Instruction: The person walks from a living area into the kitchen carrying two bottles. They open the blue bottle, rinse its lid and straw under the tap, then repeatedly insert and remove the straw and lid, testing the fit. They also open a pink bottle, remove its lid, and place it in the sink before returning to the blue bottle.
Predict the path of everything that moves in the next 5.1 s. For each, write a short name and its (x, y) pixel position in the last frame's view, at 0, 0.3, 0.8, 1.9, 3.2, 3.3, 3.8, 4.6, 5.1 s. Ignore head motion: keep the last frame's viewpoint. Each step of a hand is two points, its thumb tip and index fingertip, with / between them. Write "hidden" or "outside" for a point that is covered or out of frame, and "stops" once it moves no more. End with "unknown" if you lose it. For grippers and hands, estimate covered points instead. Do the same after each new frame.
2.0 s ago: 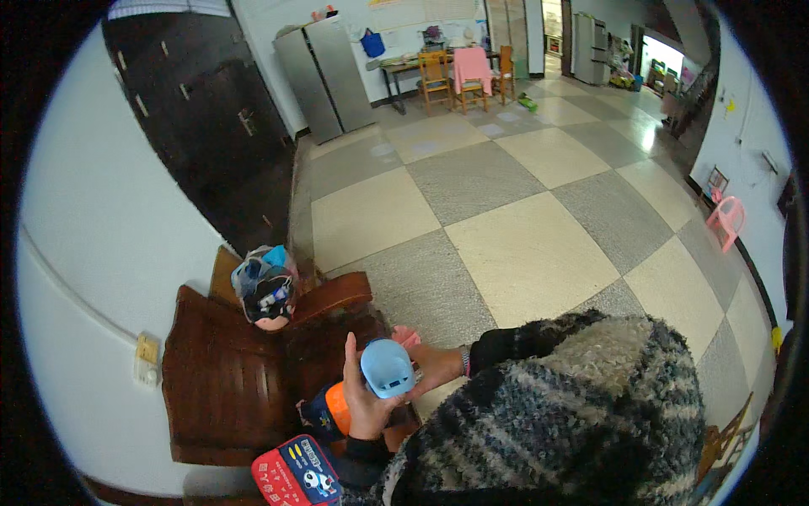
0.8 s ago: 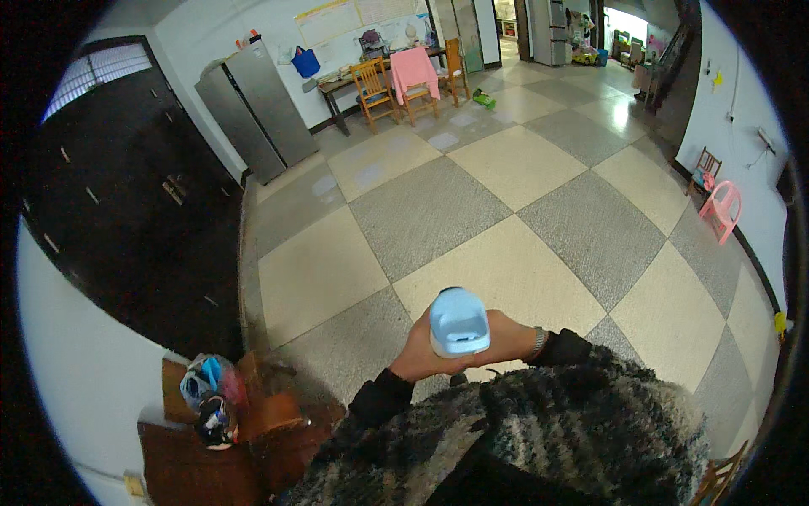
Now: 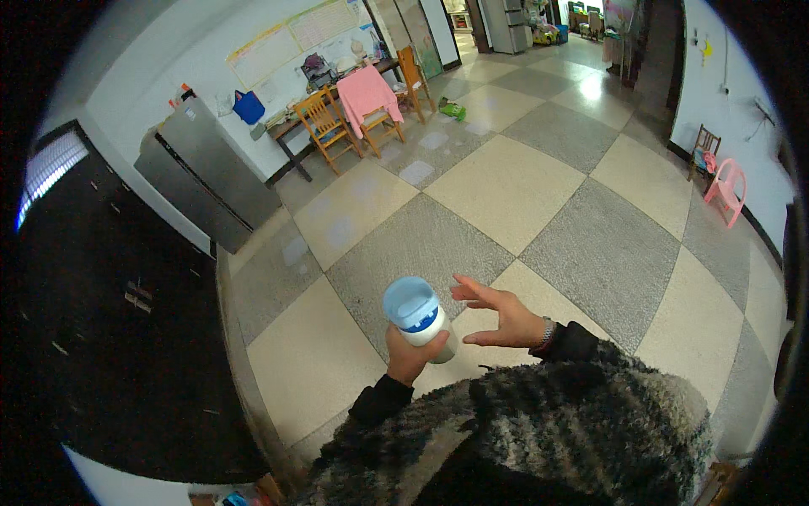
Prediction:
white bottle body: (432, 339) (437, 233) (438, 124) (471, 56) (479, 36) (477, 35) (467, 31) (445, 30) (433, 27)
blue lid with straw: (412, 305) (434, 208) (448, 111) (477, 51) (482, 31) (479, 31) (468, 28) (445, 27) (431, 24)
left hand: (448, 332)/(428, 301) (460, 237)/(431, 217) (458, 128)/(447, 117) (482, 65)/(478, 57) (484, 39)/(480, 38) (483, 39)/(478, 38) (473, 33)/(466, 33) (451, 33)/(442, 31) (428, 40)/(420, 42)
right hand: (466, 342)/(456, 271) (444, 237)/(443, 177) (436, 114)/(453, 93) (468, 48)/(476, 40) (478, 27)/(481, 27) (475, 25)/(478, 25) (467, 24)/(465, 23) (443, 24)/(441, 24) (432, 23)/(428, 24)

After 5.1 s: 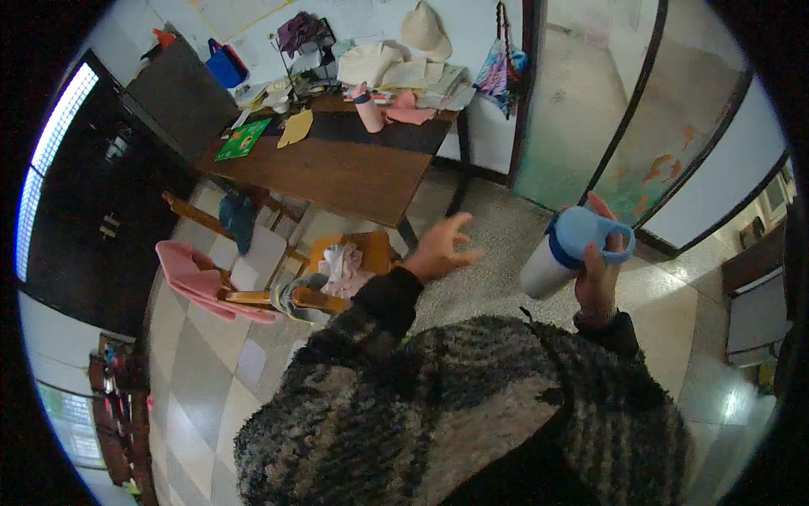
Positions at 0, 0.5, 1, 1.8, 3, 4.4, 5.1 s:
white bottle body: (545, 269) (543, 194) (524, 124) (610, 155) (753, 265) (780, 230) (786, 213)
blue lid with straw: (584, 237) (576, 170) (549, 109) (631, 146) (769, 268) (786, 227) hidden
pink bottle: (368, 110) (368, 110) (383, 93) (416, 98) (751, 193) (784, 201) (780, 189)
left hand: (479, 258)/(466, 218) (374, 132)/(346, 134) (393, 97)/(379, 98) (426, 99)/(411, 90) (750, 210)/(752, 195) unknown
right hand: (591, 246)/(595, 199) (575, 164)/(581, 147) (546, 105)/(565, 105) (630, 138)/(642, 146) (776, 265)/(773, 267) unknown

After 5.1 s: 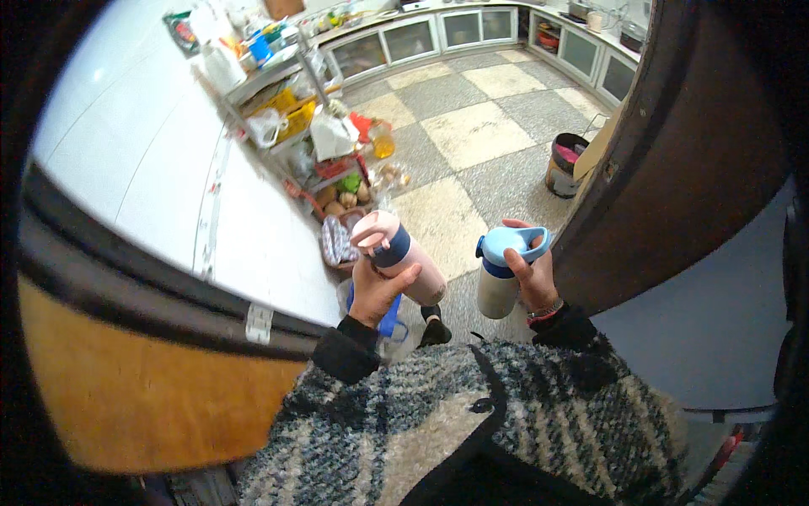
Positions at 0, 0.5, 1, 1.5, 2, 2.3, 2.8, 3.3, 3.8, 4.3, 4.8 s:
white bottle body: (497, 292) (501, 170) (505, 111) (496, 72) (516, 52) (515, 28) (512, 21) (517, 15) (514, 8) (515, 2) outside
blue lid with straw: (509, 248) (519, 138) (522, 90) (502, 59) (528, 43) (522, 22) (515, 16) (522, 11) (517, 5) outside outside
pink bottle: (401, 258) (375, 98) (418, 55) (431, 22) (462, 5) outside (469, 0) outside outside outside outside
left hand: (416, 273)/(398, 242) (397, 154)/(386, 144) (430, 102)/(420, 98) (437, 64)/(425, 59) (471, 36)/(466, 33) (466, 27)/(458, 24) (466, 24)/(459, 22) (477, 15)/(471, 13) (487, 5)/(482, 3) outside (498, 1)/outside
right hand: (508, 256)/(511, 224) (520, 130)/(523, 126) (524, 79)/(525, 80) (506, 55)/(506, 55) (528, 37)/(531, 40) (525, 18)/(525, 20) (515, 12)/(517, 16) (522, 7)/(526, 11) (516, 1)/(519, 5) outside outside

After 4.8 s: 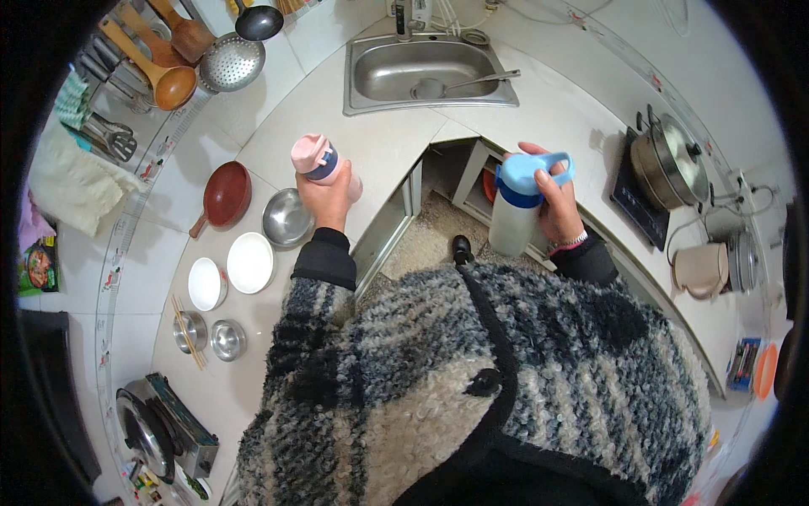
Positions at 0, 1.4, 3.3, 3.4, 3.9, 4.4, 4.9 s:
white bottle body: (512, 224) (417, 96) (390, 58) (383, 52) (431, 82) (417, 88) (395, 81)
blue lid with straw: (528, 177) (420, 47) (395, 13) (390, 10) (425, 15) (428, 38) (518, 86)
pink bottle: (327, 168) (305, 147) stops
left hand: (346, 163)/(313, 157) (343, 188)/(310, 190) (422, 74)/(389, 52) (416, 68)/(377, 46) (444, 86)/(431, 60) (431, 104)/(402, 71) (408, 103)/(381, 79)
right hand: (538, 165)/(525, 144) (440, 13)/(400, 31) outside outside outside (406, 27)/(411, 13) (531, 62)/(518, 67)

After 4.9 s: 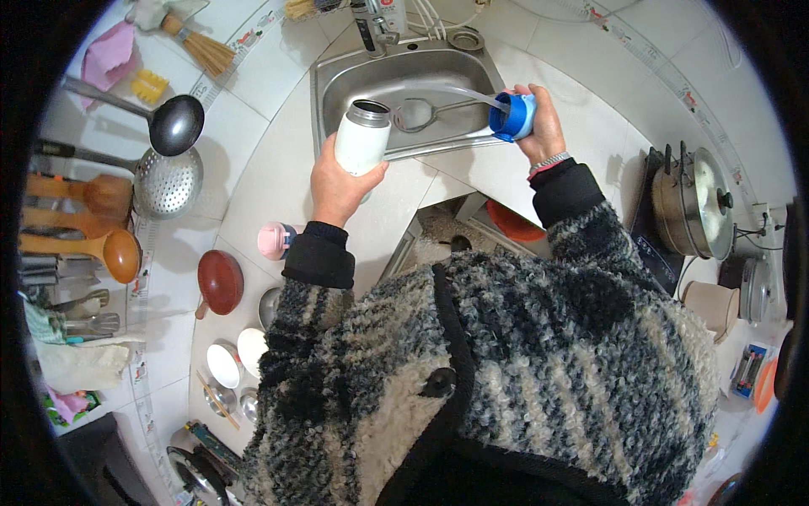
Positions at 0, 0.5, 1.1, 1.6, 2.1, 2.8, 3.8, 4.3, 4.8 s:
white bottle body: (362, 143) (350, 120) (367, 109) (332, 120) (323, 111) (284, 111) (273, 211) (273, 203) (273, 203)
blue lid with straw: (512, 116) (527, 108) (515, 98) (523, 117) (532, 131) (528, 127) (516, 122) (529, 119) (564, 142)
left hand: (382, 172)/(344, 141) (372, 142)/(334, 114) (384, 131)/(350, 92) (349, 138)/(318, 106) (304, 130)/(304, 106) (310, 120)/(280, 120) (294, 196)/(270, 233) (337, 153)/(318, 159) (403, 142)/(392, 143)
right hand: (527, 85)/(510, 87) (550, 85)/(525, 89) (530, 70)/(493, 67) (529, 89)/(505, 89) (536, 102)/(513, 104) (536, 103)/(513, 102) (522, 100)/(496, 100) (535, 95)/(510, 97) (566, 112)/(550, 116)

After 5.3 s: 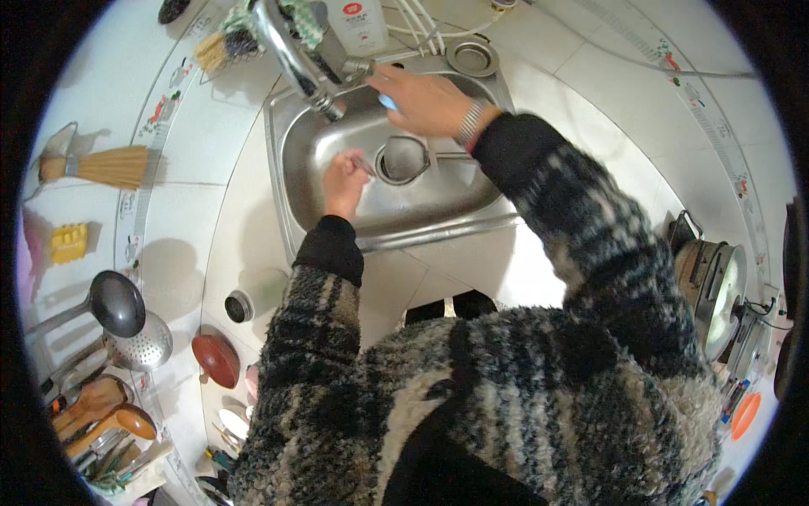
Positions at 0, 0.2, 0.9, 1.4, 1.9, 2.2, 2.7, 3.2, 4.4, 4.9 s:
blue lid with straw: (388, 101) (364, 94) (492, 104) (411, 119) (406, 114) (453, 95) (579, 135) (584, 122) (589, 274) (594, 252)
translucent sealing ring: (363, 164) (340, 160) (373, 146) (330, 164) (322, 166) (308, 162) (367, 142) hidden (474, 299) (619, 415)
metal faucet lever: (367, 70) (346, 80) (359, 68) (356, 88) (354, 75) (360, 69) stops
left hand: (361, 168)/(360, 157) (349, 158)/(346, 144) (372, 141)/(371, 131) (326, 168)/(319, 168) (322, 171)/(322, 168) (309, 171)/(311, 167) (352, 146)/(349, 140) (338, 155)/(329, 152) (437, 281)/(432, 248) (580, 403)/(592, 360)
right hand: (393, 112)/(374, 81) (372, 102)/(346, 75) (471, 84)/(464, 58) (388, 112)/(366, 94) (378, 101)/(344, 80) (439, 52)/(414, 60) (605, 80)/(547, 49) (636, 78)/(580, 44) (649, 241)/(614, 236) (635, 232)/(602, 222)

